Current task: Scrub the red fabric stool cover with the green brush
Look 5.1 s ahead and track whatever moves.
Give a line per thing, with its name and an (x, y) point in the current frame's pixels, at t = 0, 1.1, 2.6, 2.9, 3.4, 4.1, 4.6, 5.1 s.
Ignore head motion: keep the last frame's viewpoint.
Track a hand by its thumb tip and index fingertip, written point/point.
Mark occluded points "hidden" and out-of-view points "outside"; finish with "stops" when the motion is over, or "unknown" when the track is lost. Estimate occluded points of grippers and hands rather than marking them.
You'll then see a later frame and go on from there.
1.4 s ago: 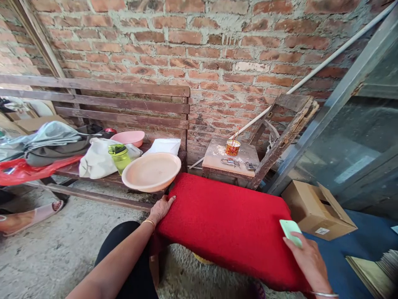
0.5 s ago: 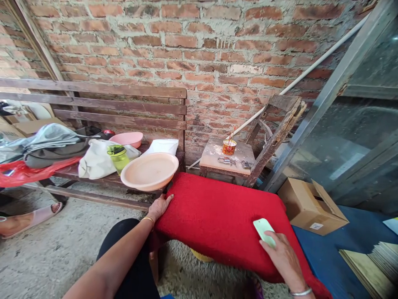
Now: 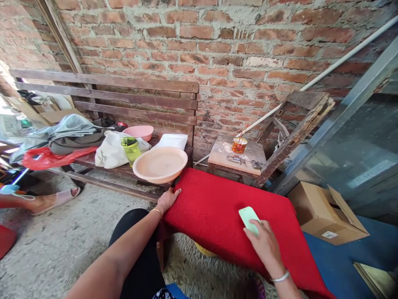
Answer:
green scrub brush: (250, 219) (277, 241) hidden (223, 244) (239, 251) (262, 262) (280, 267) (272, 259)
right hand: (247, 228)/(248, 222) (275, 248)/(275, 241) unknown

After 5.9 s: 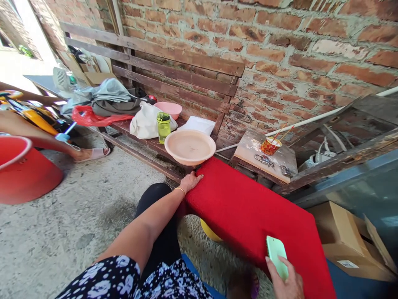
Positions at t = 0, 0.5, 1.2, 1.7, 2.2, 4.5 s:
green scrub brush: (277, 256) (259, 235) (237, 213) (268, 228) (233, 210) (275, 230)
right hand: (271, 256)/(279, 257) (246, 235)/(249, 226) (232, 219)/(236, 213) (263, 228)/(267, 226) (231, 221)/(234, 213) (281, 232)/(279, 230)

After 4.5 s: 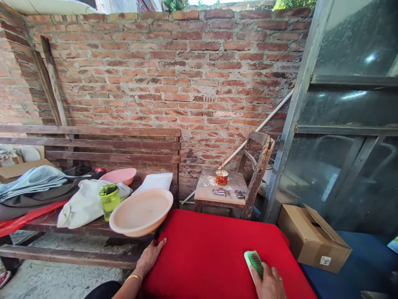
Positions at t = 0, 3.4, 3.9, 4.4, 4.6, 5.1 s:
green scrub brush: (254, 264) (186, 249) (186, 252) (186, 254) (186, 232) (264, 235)
left hand: (164, 246)/(162, 241) (166, 238)/(163, 242) stops
right hand: (256, 262)/(258, 261) (190, 249)/(192, 242) unknown

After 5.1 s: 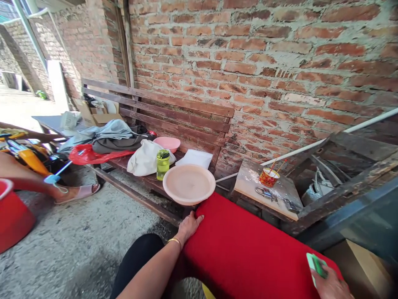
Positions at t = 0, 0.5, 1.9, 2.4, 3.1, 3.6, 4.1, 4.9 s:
green scrub brush: (317, 267) (223, 249) hidden hidden (205, 225) (247, 214) (329, 287) (327, 297)
left hand: (202, 215)/(195, 216) (199, 211)/(196, 216) (199, 211)/(196, 216) (199, 212)/(196, 215) (195, 208)/(197, 214) (198, 212)/(196, 217) stops
right hand: (316, 265)/(309, 264) (226, 257)/(223, 248) unknown

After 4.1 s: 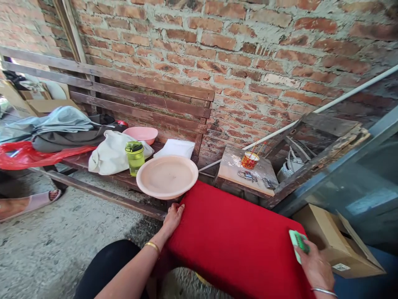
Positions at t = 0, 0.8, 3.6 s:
green scrub brush: (298, 245) (296, 254) hidden
right hand: (298, 241)/(297, 241) (297, 254)/(295, 251) unknown

